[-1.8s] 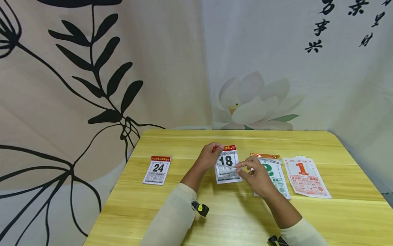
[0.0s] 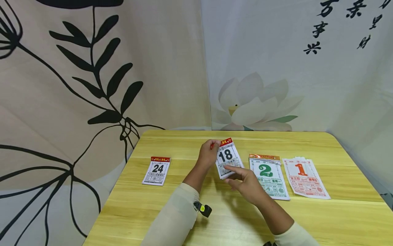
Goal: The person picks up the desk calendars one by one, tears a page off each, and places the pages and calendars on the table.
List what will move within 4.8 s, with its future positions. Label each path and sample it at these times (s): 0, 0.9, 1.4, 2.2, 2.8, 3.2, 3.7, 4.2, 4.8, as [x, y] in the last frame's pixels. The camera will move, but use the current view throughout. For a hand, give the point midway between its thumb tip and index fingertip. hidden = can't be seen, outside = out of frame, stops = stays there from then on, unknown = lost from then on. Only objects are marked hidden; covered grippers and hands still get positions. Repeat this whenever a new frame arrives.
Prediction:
small tear-off calendar with red header (18/19): [228, 158] [230, 159] [230, 160] [230, 161] [229, 163] [229, 164] [224, 165] [221, 166] [217, 166]
left hand: [216, 142] [220, 144] [220, 144] [219, 146] [220, 148] [219, 147] [215, 147] [213, 149] [210, 150]
right hand: [221, 174] [219, 172] [217, 174] [218, 174] [219, 174] [220, 173] [223, 170] [226, 168] [228, 168]

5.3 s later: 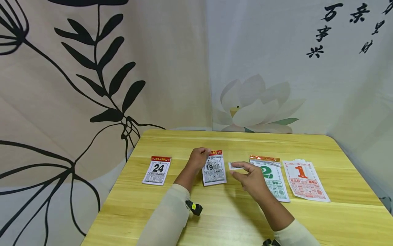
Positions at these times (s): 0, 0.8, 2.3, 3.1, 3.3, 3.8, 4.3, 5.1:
left hand: [207, 151] [208, 154] [210, 157] [206, 154] [202, 154] [197, 157] [188, 154] [170, 154]
right hand: [227, 168] [224, 176] [225, 177] [223, 177] stops

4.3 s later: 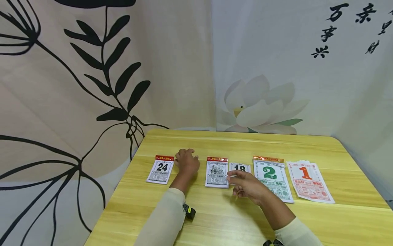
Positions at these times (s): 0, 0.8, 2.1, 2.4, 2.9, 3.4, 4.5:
small tear-off calendar with red header (24/25): [161, 169] [161, 169] [162, 170] [166, 169] [175, 166] [184, 162] [202, 161]
calendar page with black 24: [160, 172] [160, 172] [161, 172] [166, 171] [176, 168] [184, 164] [202, 163]
left hand: [192, 153] [173, 153] [163, 152] [162, 151] [171, 147] [177, 142] [194, 141]

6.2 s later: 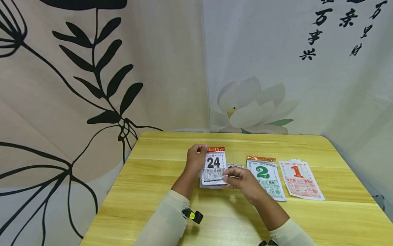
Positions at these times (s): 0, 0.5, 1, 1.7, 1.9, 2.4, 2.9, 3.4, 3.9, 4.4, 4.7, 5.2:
calendar page with black 24: [214, 167] [214, 167] [215, 166] [216, 164] [216, 163] [219, 165] [218, 165] [217, 163] [217, 161] [225, 162] [230, 158] [235, 152]
left hand: [204, 147] [204, 147] [202, 147] [202, 145] [203, 145] [205, 146] [204, 146] [202, 146] [202, 147] [201, 147] [199, 147] [195, 147]
right hand: [220, 177] [222, 175] [221, 172] [213, 175] [212, 174] [209, 177] [208, 177] [212, 172] [220, 165] [226, 161] [233, 159] [245, 158]

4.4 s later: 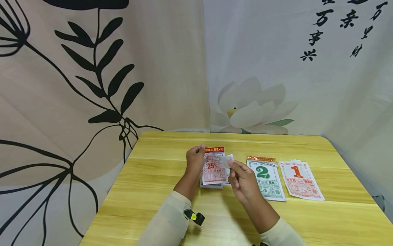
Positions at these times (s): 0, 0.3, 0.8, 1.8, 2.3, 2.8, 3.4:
small tear-off calendar with red header (24/25): [213, 165] [211, 165] [208, 166] [186, 167] [174, 169] [167, 170] [167, 170]
calendar page with black 24: [225, 161] [230, 158] [235, 152] [223, 156] [207, 156] [196, 162] [189, 168]
left hand: [202, 147] [199, 146] [195, 147] [176, 148] [166, 149] [160, 151] [160, 152]
right hand: [226, 161] [233, 159] [245, 158] [231, 156] [210, 157] [193, 167] [180, 173]

